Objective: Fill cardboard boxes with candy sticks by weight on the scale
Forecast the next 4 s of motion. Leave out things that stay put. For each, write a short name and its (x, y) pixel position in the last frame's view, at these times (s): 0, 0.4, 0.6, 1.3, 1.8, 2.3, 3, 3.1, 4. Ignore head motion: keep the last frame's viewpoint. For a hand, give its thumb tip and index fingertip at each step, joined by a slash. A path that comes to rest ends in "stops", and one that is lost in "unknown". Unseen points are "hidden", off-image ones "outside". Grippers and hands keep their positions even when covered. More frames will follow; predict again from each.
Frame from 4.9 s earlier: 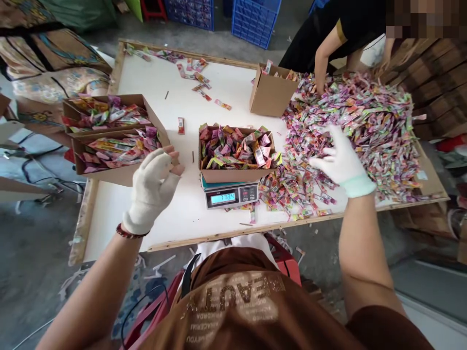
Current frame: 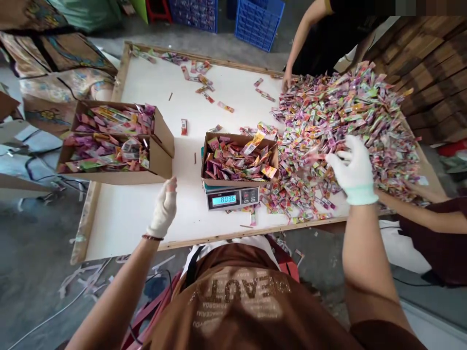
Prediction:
handful of candy sticks: hidden hidden hidden (266, 152) (254, 139) (353, 143) (334, 149) hidden hidden
left hand: (170, 192)/(176, 185) (177, 212)/(183, 205) (178, 213)/(184, 208) (195, 214)/(199, 211) (183, 223)/(186, 219) (186, 201)/(188, 197) (198, 160)/(203, 148) (208, 158)/(213, 149) (232, 186)/(234, 189)
right hand: (326, 155)/(340, 136) (250, 165)/(241, 143) (259, 162)/(252, 160) (264, 154)/(261, 144) (254, 150)/(255, 150) (336, 160)/(351, 164) (328, 155)/(344, 139) (307, 151)/(312, 133) (296, 152)/(292, 156)

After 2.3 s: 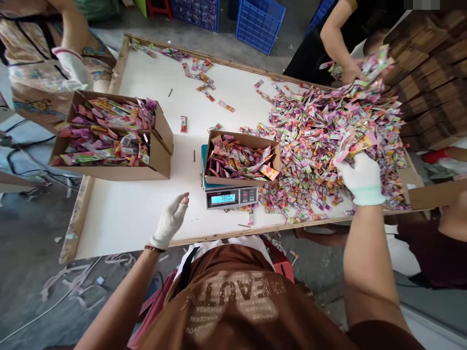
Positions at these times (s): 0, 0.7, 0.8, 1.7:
handful of candy sticks: (352, 146) (333, 151) hidden hidden
left hand: (187, 198)/(188, 194) (207, 155)/(210, 145) (217, 154)/(220, 146) (235, 184)/(236, 188)
right hand: (335, 162)/(350, 166) (327, 157)/(343, 142) (308, 152)/(314, 135) (298, 153)/(294, 156)

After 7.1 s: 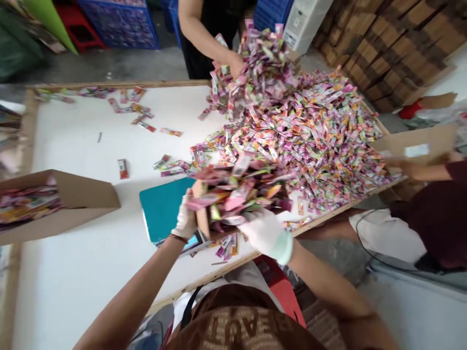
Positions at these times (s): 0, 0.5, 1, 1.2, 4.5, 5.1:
cardboard box of candy sticks: (237, 199) (156, 211) (152, 215) (152, 215) (146, 219) (147, 220)
left hand: (196, 188)/(211, 189) (63, 241)/(106, 227) outside/(65, 220) (17, 226)/(56, 202) (138, 229)/(147, 215) (58, 283)/(68, 265)
right hand: (241, 225)/(231, 222) (148, 256)/(146, 249) (231, 212)/(229, 193) (229, 216)/(225, 197) (217, 218)/(215, 204) unknown

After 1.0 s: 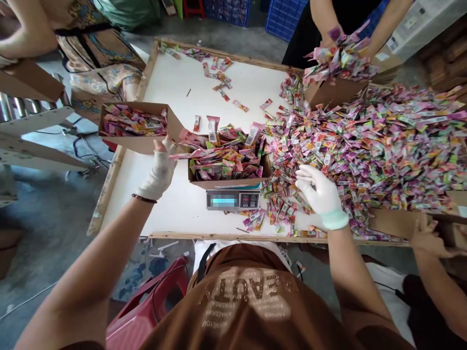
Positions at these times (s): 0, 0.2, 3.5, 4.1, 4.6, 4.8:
left hand: (148, 140)/(175, 139) (172, 127)/(184, 122) (233, 162)/(234, 156) (182, 173)/(184, 166) (194, 161)/(200, 155) (185, 164)/(190, 157)
right hand: (296, 181)/(297, 167) (292, 185)/(292, 169) (281, 182)/(280, 171) unknown

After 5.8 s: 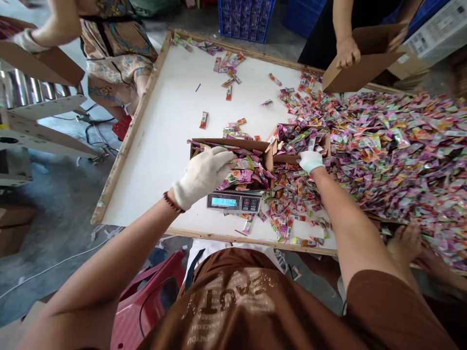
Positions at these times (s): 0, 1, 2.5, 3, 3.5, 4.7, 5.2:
cardboard box of candy sticks: (231, 165) (228, 168) (149, 109) (149, 109) (149, 109) hidden hidden
cardboard box of candy sticks: (301, 145) (330, 137) (230, 159) (230, 159) (230, 159) (225, 160) (142, 136)
cardboard box of candy sticks: (328, 220) (328, 220) (328, 220) (328, 220) (328, 220) (333, 224) (332, 209)
left hand: (235, 166)/(236, 162) (250, 200)/(257, 182) (164, 140)/(174, 142) unknown
right hand: (292, 156)/(297, 158) (328, 154)/(334, 155) (261, 171)/(263, 159) (273, 176)/(272, 164) (277, 178)/(273, 168) (361, 247)/(351, 234) (336, 226)/(335, 223)

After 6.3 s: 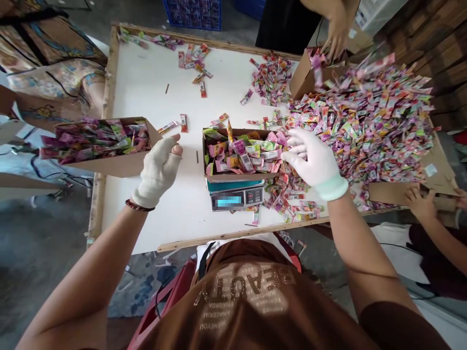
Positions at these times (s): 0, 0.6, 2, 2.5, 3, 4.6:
cardboard box of candy sticks: (241, 155) (240, 157) (245, 156) (245, 156) (245, 156) (98, 165)
cardboard box of candy sticks: (315, 74) (315, 74) (315, 74) (315, 74) (315, 74) (290, 135)
orange candy stick: hidden hidden hidden (243, 121) (300, 99) hidden
small bunch of candy sticks: hidden hidden hidden (262, 140) (315, 129) hidden
left hand: (181, 148)/(181, 139) (222, 160)/(221, 147) (212, 144)/(202, 140) (247, 122)/(244, 126) (305, 102)/(297, 116) (101, 176)/(110, 169)
right hand: (282, 154)/(284, 133) (241, 162)/(245, 142) unknown

